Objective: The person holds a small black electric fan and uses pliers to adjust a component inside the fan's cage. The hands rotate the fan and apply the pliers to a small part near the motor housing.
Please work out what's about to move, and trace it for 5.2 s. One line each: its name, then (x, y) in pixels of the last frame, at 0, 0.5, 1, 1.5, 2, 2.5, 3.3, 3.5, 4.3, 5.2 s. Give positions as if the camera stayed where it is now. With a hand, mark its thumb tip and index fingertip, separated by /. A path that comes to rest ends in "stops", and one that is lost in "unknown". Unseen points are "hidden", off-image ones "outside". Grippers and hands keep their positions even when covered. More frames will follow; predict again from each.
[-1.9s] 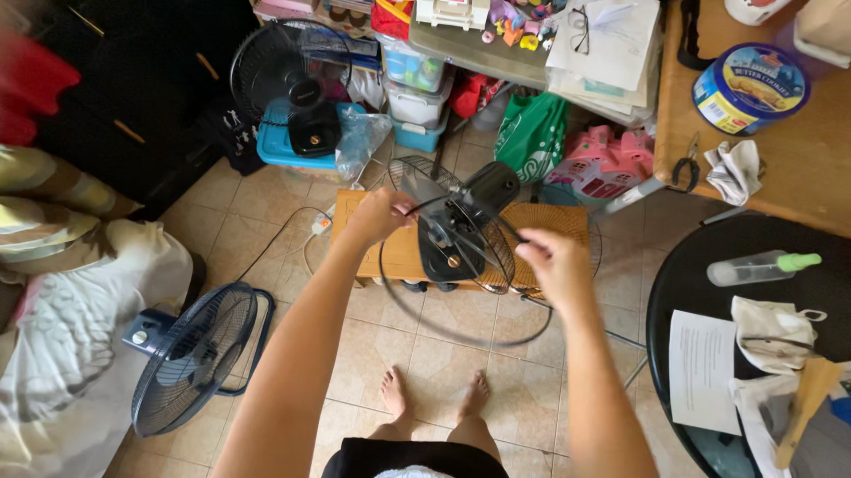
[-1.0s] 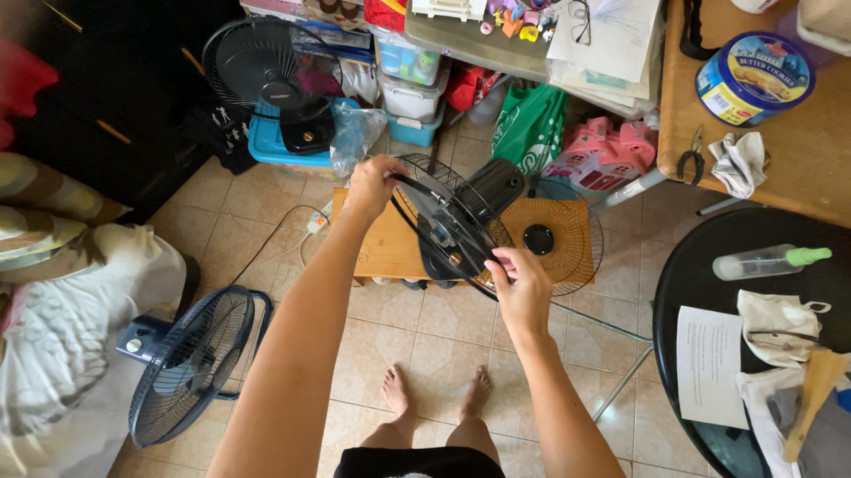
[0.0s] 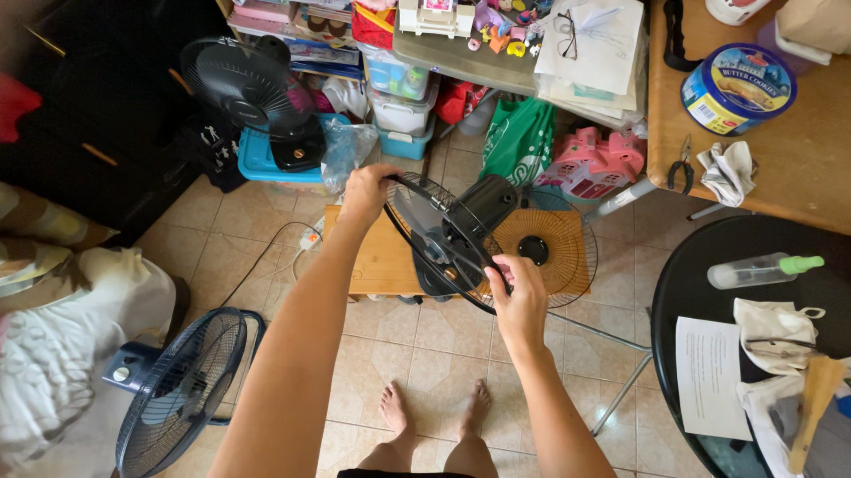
black fan guard rim ring: (443, 244) (452, 245) (447, 253) (448, 257) (450, 257) (455, 258) (456, 256) (456, 253) (448, 253) (448, 253)
left hand: (390, 178)/(400, 169) (389, 192)/(390, 169) (393, 234)/(390, 215) (398, 233)/(402, 226) (404, 227)/(408, 221) (400, 224)/(400, 216) (402, 222)/(399, 218) (392, 206)/(386, 197) (385, 197)/(388, 187) (426, 222)/(433, 216)
right hand: (487, 269)/(497, 259) (500, 291)/(519, 272) (486, 311)/(496, 297) (483, 301)/(487, 295) (478, 301)/(487, 294) (480, 302)/(484, 300) (470, 298)/(474, 295) (479, 303)/(489, 299) (496, 306)/(520, 288) (502, 290)/(511, 288)

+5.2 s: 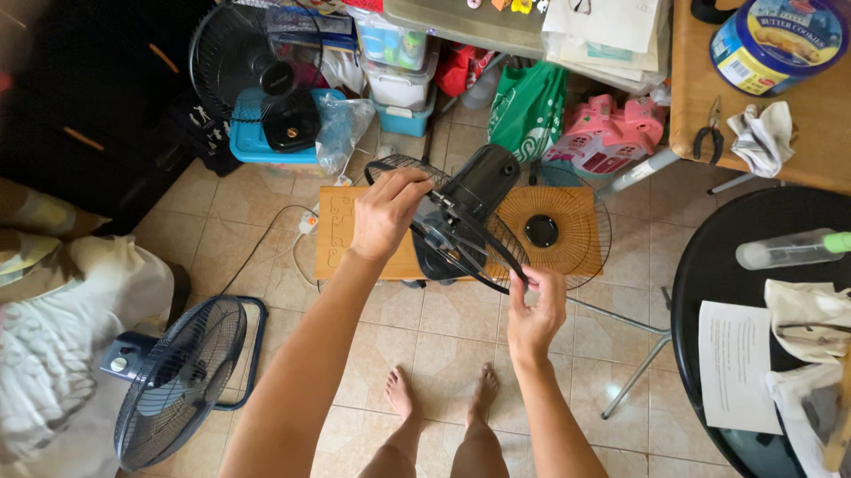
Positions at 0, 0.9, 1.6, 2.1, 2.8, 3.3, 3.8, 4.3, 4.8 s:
left hand: (420, 192)/(428, 184) (406, 183)/(411, 166) (370, 191)/(389, 162) (432, 244)/(425, 229) (459, 263)/(460, 258) (460, 270)/(457, 265) (493, 287)/(488, 283) (518, 276)/(502, 281) (503, 261)/(498, 260)
right hand: (512, 271)/(523, 269) (520, 279)/(532, 273) (527, 293)/(541, 276) (521, 302)/(530, 280) (492, 289)/(495, 290) (505, 291)/(520, 284) (516, 294)/(533, 290) (511, 292)/(523, 286) (513, 269)/(525, 257)

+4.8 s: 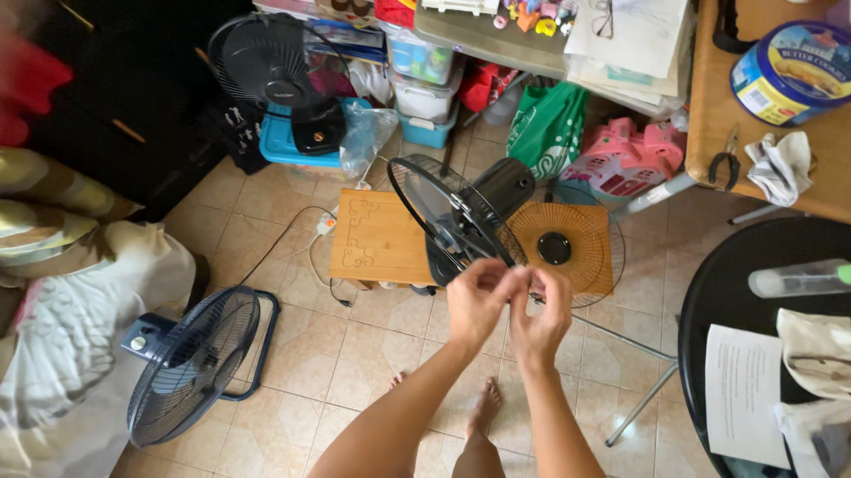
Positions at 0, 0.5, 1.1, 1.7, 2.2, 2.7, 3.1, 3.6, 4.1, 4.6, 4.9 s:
black wire front fan grille: (555, 248) (555, 248) (555, 248) (559, 233) (562, 185) (582, 147) (393, 216) (357, 342) (372, 309) (401, 278) (406, 271)
left hand: (510, 270)/(506, 269) (507, 265)/(512, 253) (562, 308)/(560, 281) (537, 304)/(541, 288) (545, 207)/(493, 183) (405, 216)/(374, 186) (280, 246)/(327, 226) (228, 241)/(245, 268) (313, 231)/(312, 225) (382, 266)/(420, 266) (381, 264)/(417, 265)
right hand: (520, 279)/(532, 268) (513, 263)/(523, 243) (569, 301)/(578, 295) (559, 303)/(561, 294) (559, 280)/(550, 277) (536, 277)/(497, 289) (452, 322)/(430, 340) (509, 239)/(477, 233) (448, 286)/(439, 287) (449, 317)/(447, 305) (448, 305)/(444, 299)

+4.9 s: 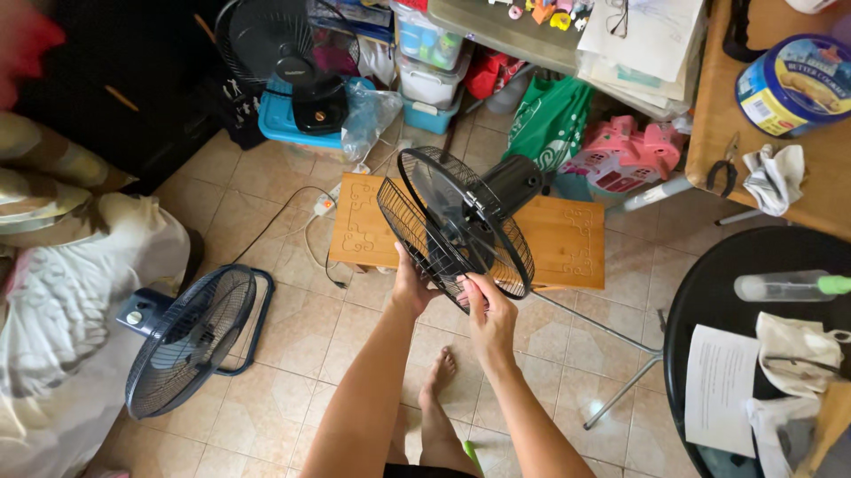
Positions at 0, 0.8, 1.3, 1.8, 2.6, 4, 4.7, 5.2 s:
black wire front fan grille: (428, 248) (430, 258) (442, 244) (438, 243) (437, 241) (451, 243) stops
left hand: (396, 243)/(428, 246) (391, 261)/(419, 264) (421, 241)/(438, 235) (427, 237)/(433, 241) (426, 228)/(436, 229) (420, 237)/(432, 236) stops
right hand: (468, 282)/(463, 276) (488, 277)/(485, 264) (495, 271)/(493, 257) (485, 264)/(483, 250) (475, 263)/(478, 249) (490, 247)/(494, 230) (511, 273)/(517, 256) (506, 267)/(515, 247)

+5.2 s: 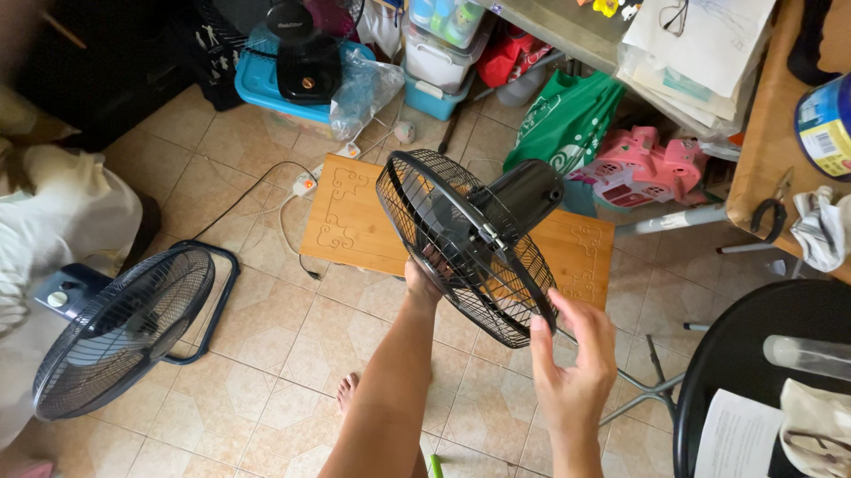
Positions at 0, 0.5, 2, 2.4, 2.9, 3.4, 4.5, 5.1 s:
black fan guard rim ring: (472, 243) (456, 236) (461, 247) stops
black wire front fan grille: (448, 254) (448, 257) (445, 263) (436, 260) (410, 288) (409, 285) (448, 269) (449, 268)
left hand: (415, 245)/(428, 249) (415, 245)/(435, 234) (396, 242)/(433, 241) (394, 240)/(424, 242) (402, 253)/(414, 234) (400, 251)/(413, 234) (416, 239)/(428, 243) (416, 240)/(433, 238)
right hand: (536, 316)/(552, 292) (504, 262)/(517, 243) (503, 295)/(486, 288) (499, 305)/(472, 298) (496, 318)/(476, 309) (491, 374)/(495, 364) (511, 309)/(517, 291) (504, 299)/(510, 283)

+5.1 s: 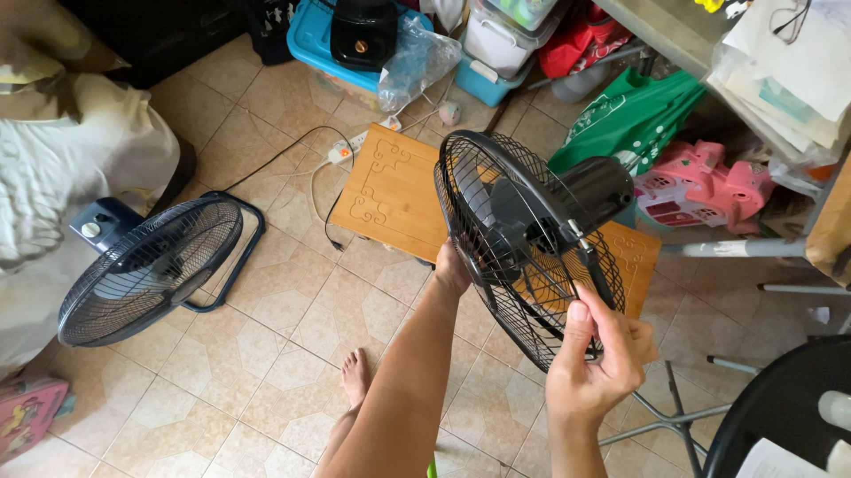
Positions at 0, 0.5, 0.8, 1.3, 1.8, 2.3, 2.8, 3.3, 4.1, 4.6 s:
black fan guard rim ring: (527, 242) (527, 242) (527, 242) (525, 236) (523, 236) (518, 234) stops
right hand: (572, 305)/(581, 288) (568, 294)/(572, 277) (572, 286)/(594, 269) (581, 277)/(599, 244) (583, 276)/(595, 235) (563, 255)/(575, 217) (563, 247)/(577, 215) stops

